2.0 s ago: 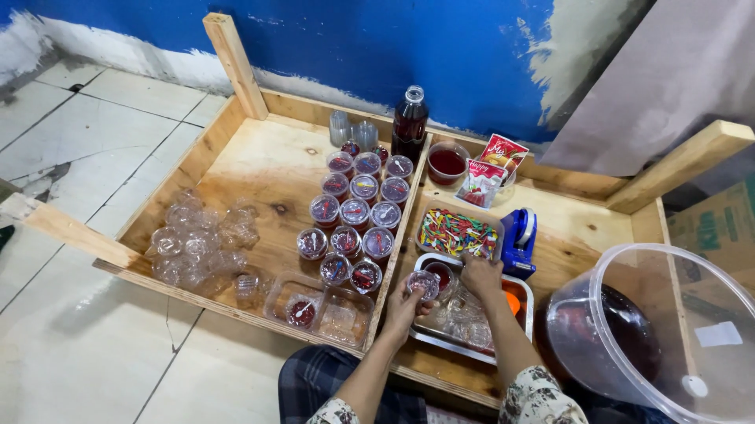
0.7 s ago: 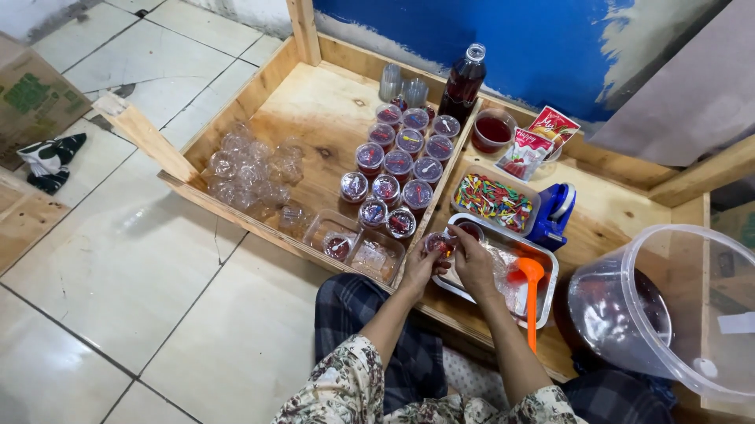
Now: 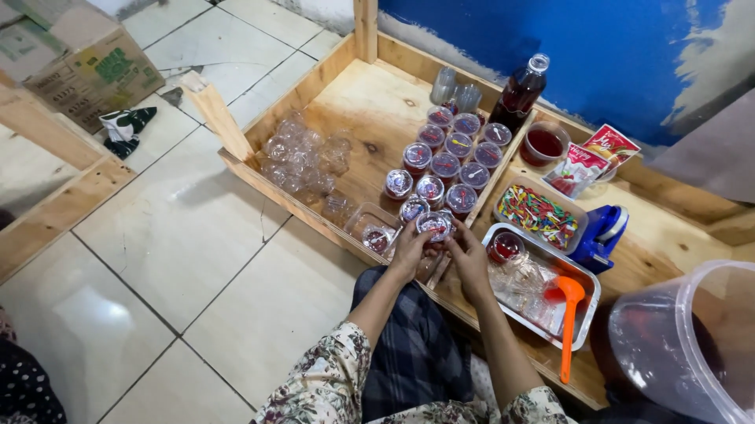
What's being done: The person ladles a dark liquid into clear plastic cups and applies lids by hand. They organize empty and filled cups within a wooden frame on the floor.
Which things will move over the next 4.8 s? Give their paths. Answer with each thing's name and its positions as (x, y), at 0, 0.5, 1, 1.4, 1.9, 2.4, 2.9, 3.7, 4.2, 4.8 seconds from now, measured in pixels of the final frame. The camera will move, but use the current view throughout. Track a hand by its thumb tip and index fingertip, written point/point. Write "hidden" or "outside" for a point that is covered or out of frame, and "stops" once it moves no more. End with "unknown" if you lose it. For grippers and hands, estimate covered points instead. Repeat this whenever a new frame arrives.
lidded plastic cup of red liquid: (434, 226) (379, 220) (372, 212) (373, 211) (369, 211) (380, 213) (383, 222) stops
clear plastic cup with hinged lid: hidden hidden hidden hidden hidden hidden (529, 289) (539, 274) (557, 279) (550, 281)
left hand: (432, 232)/(426, 217) (371, 221)/(365, 212) (369, 217)/(368, 213) (369, 219)/(368, 216) (362, 215)/(361, 206) (374, 211)/(374, 202) (507, 274)/(513, 269) (529, 293)/(531, 287) (555, 303)/(559, 291) (564, 300)/(551, 265)
right hand: (445, 239)/(450, 218) (396, 242)/(400, 216) (378, 240)/(387, 214) (380, 238)/(384, 215) (377, 237)/(378, 219) (424, 250)/(424, 235) (563, 314)/(560, 299) (568, 307)/(574, 284) (561, 304)/(566, 291) (564, 307)/(567, 292)

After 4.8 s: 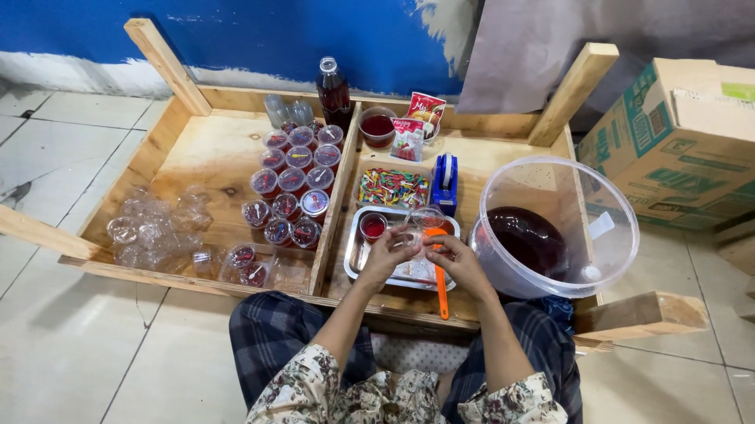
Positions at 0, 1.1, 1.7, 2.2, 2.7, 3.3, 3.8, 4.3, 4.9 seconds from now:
orange plastic ladle: (439, 265) (439, 265) (439, 265) (441, 251) (511, 195) (518, 257) (528, 230) (541, 273) (511, 249)
clear plastic cup with hinged lid: (408, 238) (399, 266) (404, 248) (403, 238) (408, 238) (436, 239) (434, 238) (442, 241) (441, 242)
left hand: (421, 249)/(408, 225) (391, 276)/(393, 261) (417, 261)/(393, 231) (419, 237)/(406, 225) (405, 224)/(408, 217) (426, 220)/(433, 213) (421, 217)/(436, 223) (431, 221)/(443, 228) (424, 219)/(442, 231)
right hand: (423, 254)/(422, 241) (401, 273)/(402, 263) (429, 243)/(424, 228) (438, 279)/(451, 271) (515, 242)/(526, 223) (530, 254)/(532, 256) (548, 233)/(544, 234) (554, 260)/(551, 261) (524, 250)/(521, 252)

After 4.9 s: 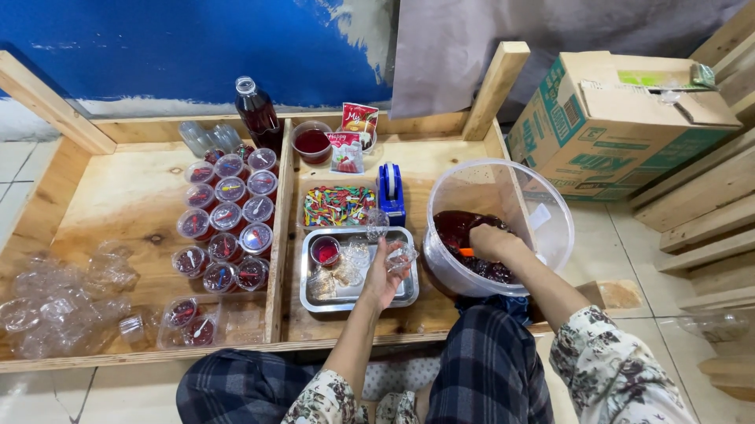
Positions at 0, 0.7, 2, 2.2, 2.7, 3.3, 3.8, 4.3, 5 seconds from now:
orange plastic ladle: (467, 252) (479, 219) (462, 259) (454, 246) (472, 233) (456, 246) (472, 245) (453, 248) (471, 254)
right hand: (480, 251)/(477, 252) (504, 216)/(504, 218) (469, 250)/(466, 253) (466, 234)/(462, 237) (486, 229)/(484, 229) (473, 237)/(469, 239) (490, 230)/(485, 235) (465, 244)/(462, 243) (476, 238)/(472, 245)

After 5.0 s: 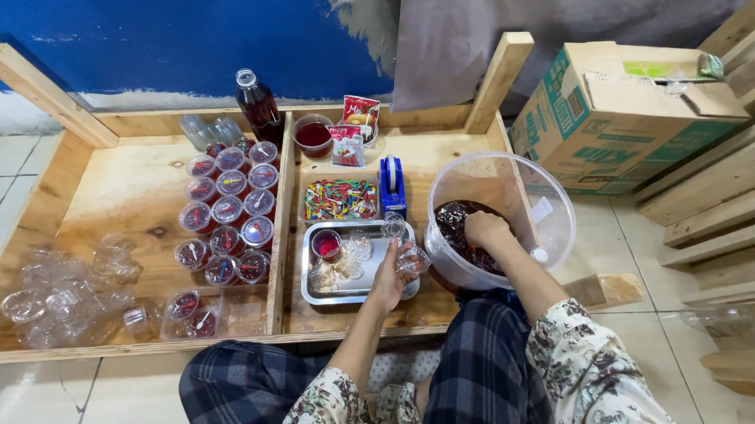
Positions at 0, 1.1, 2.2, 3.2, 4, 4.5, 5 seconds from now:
orange plastic ladle: (474, 247) (468, 219) (444, 229) (388, 248) (465, 243) (481, 238) (481, 218)
clear plastic cup with hinged lid: (410, 261) (405, 258) (386, 246) (374, 248) (375, 251) (378, 254) (402, 241)
left hand: (393, 237)/(411, 244) (385, 236)/(403, 241) (365, 230)/(385, 227) (347, 231)/(373, 229) (349, 237)/(372, 232) (354, 239)/(377, 234) (380, 225)/(403, 222)
right hand: (480, 231)/(475, 238) (494, 220)/(487, 214) (509, 231)/(498, 217) (438, 284)/(414, 266) (496, 242)/(478, 228) (528, 239)/(520, 219) (552, 221)/(544, 197)

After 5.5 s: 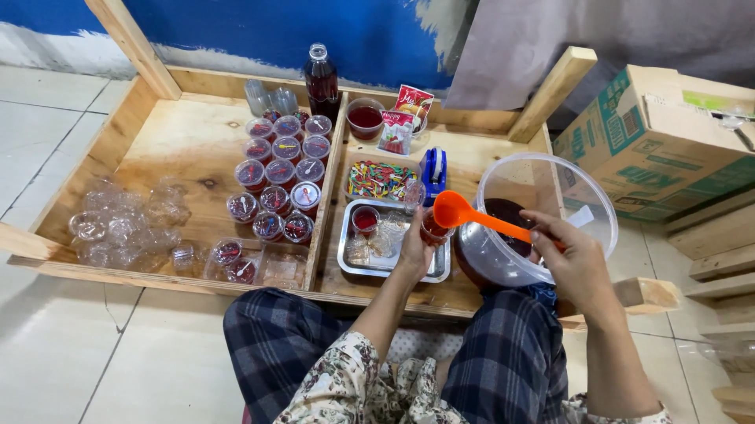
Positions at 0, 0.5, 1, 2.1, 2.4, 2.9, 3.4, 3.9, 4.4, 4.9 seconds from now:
orange plastic ladle: (478, 217) (462, 217) (537, 206) (549, 218) (502, 227) (491, 228) (556, 221) (529, 213) (519, 205) (437, 242)
clear plastic cup with hinged lid: (434, 227) (431, 227) (434, 227) (443, 233) (436, 231) (433, 233) (437, 232) (432, 234) (412, 238) (401, 241)
left hand: (418, 207)/(439, 211) (412, 205)/(433, 210) (414, 206)/(432, 209) (427, 212)/(444, 216) (420, 212)/(439, 216) (416, 210)/(434, 214) (419, 213)/(437, 216) (413, 214)/(430, 216) (392, 217)/(410, 219) (385, 220)/(400, 222)
right hand: (535, 236)/(523, 214) (517, 264)/(493, 247) (577, 238)/(572, 214) (622, 236)/(621, 207) (559, 239)/(556, 213) (547, 240)/(543, 210) (616, 255)/(621, 237) (547, 271)/(542, 249) (540, 269)/(542, 246) (451, 283)/(442, 263)

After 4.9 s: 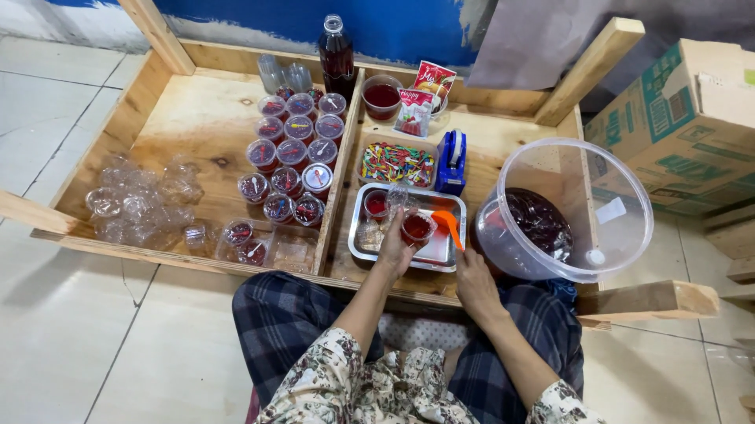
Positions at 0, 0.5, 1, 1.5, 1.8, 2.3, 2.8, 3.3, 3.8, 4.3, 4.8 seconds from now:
orange plastic ladle: (453, 231) (447, 246) stops
clear plastic cup with hinged lid: (415, 228) (425, 231) (434, 229) (437, 223) (438, 223) (442, 226) (444, 227) (439, 230) (444, 233) (440, 231) (446, 233)
left hand: (399, 206)/(415, 208) (411, 212)/(426, 213) (407, 203)/(437, 210) (439, 211)/(438, 201) (442, 215)/(439, 202) (448, 218)/(445, 203) (454, 222)/(450, 207) (438, 211)/(440, 210) stops
right hand: (466, 273)/(457, 252) (448, 262)/(446, 255) (457, 204)/(442, 198) (450, 214)/(452, 200) (448, 215)/(449, 209) (451, 213)/(450, 212) (454, 212)/(456, 214) (443, 217)/(446, 216) (448, 217)/(451, 218) stops

